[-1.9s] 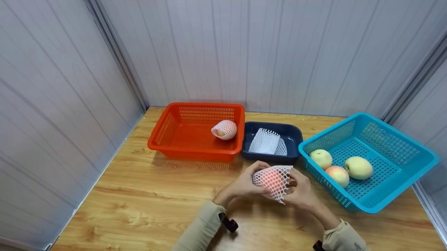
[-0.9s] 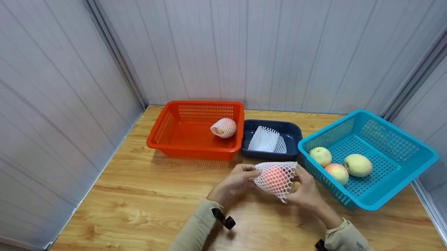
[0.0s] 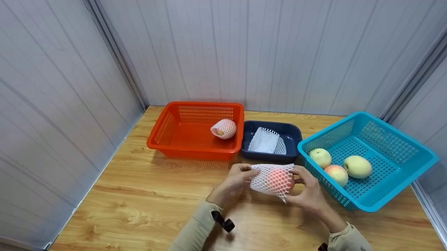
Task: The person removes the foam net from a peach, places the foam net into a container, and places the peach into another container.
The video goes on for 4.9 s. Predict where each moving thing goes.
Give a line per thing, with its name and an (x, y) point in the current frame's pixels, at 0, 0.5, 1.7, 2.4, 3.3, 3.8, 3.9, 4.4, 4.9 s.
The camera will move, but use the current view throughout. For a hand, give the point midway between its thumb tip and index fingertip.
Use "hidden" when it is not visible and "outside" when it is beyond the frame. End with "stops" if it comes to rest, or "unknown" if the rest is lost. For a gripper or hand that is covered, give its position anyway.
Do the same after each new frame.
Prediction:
red-orange peach: (280, 181) (290, 183) (301, 185) stops
white foam net: (272, 180) (267, 178) (268, 136) (271, 128) (273, 135) stops
left hand: (256, 170) (253, 167) (255, 140) (268, 135) (276, 147) (283, 155) stops
right hand: (280, 181) (288, 182) (299, 184) stops

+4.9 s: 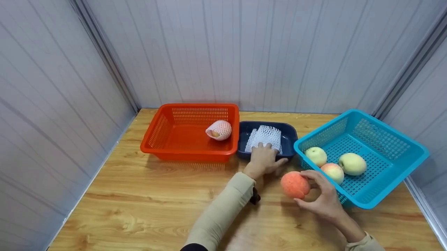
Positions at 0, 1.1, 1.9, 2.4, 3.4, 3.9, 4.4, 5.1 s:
red-orange peach: (295, 185) (352, 163) (358, 175) (359, 181) (358, 183) stops
left hand: (280, 156) (318, 171) stops
right hand: (295, 185) (352, 164) (354, 174) (356, 180) (354, 181) (353, 182) (354, 182) (350, 179)

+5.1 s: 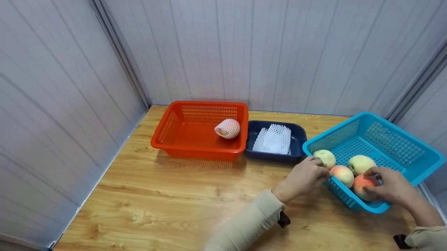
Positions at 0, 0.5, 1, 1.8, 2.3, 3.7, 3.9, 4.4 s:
left hand: (328, 175) (327, 175) (327, 175) (293, 171) (263, 166) (221, 131) (223, 123) (229, 116)
right hand: (360, 183) (358, 173) (342, 174) (318, 165) (293, 166) (235, 150) stops

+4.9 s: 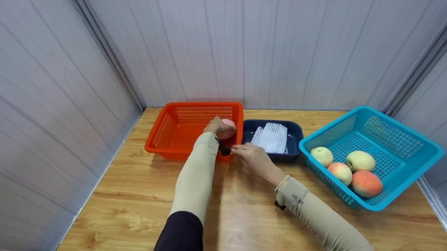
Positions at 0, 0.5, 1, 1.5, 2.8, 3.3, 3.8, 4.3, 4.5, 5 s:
pink-orange peach: (226, 128) (226, 126) (225, 116) (227, 136) (265, 173) (273, 174) stops
white foam net: (228, 125) (228, 122) (226, 114) (229, 134) (268, 172) (275, 174) (274, 174) (269, 173) stops
left hand: (224, 123) (225, 121) (224, 115) (227, 135) (262, 172) (267, 173) (269, 172) (263, 167) (256, 167) (245, 174)
right hand: (231, 151) (231, 151) (232, 151) (237, 159) (291, 188) (294, 191) (295, 192) (293, 194) (295, 194) (298, 195)

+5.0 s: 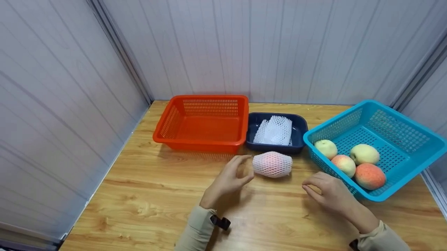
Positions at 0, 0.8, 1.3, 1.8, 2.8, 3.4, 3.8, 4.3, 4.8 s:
pink-orange peach: (272, 165) (272, 165) (275, 164) (274, 165) (274, 169) (276, 170) (278, 167) (281, 167) (286, 168)
white foam net: (272, 165) (272, 165) (275, 164) (275, 165) (275, 169) (278, 171) stops
left hand: (250, 165) (258, 161) (270, 159) (270, 162) (270, 163) (273, 165) (265, 156) (266, 161) (263, 161)
right hand: (301, 186) (298, 184) (295, 182) (295, 178) (285, 166) (275, 171) (278, 168) (280, 168) (283, 169)

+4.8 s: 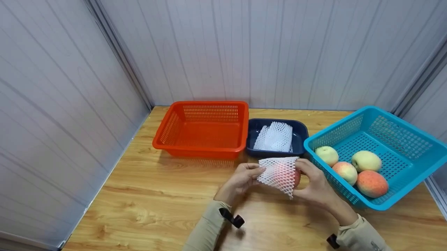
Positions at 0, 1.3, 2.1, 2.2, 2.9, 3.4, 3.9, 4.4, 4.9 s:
pink-orange peach: (286, 175) (305, 173) (310, 174) stops
white foam net: (279, 174) (271, 167) (269, 142) (268, 139) (265, 123) (266, 129) (265, 132) stops
left hand: (263, 168) (255, 164) (252, 149) (253, 146) (262, 133) (262, 137) (273, 141) (277, 146) (276, 147)
right hand: (283, 177) (301, 174) (306, 173) stops

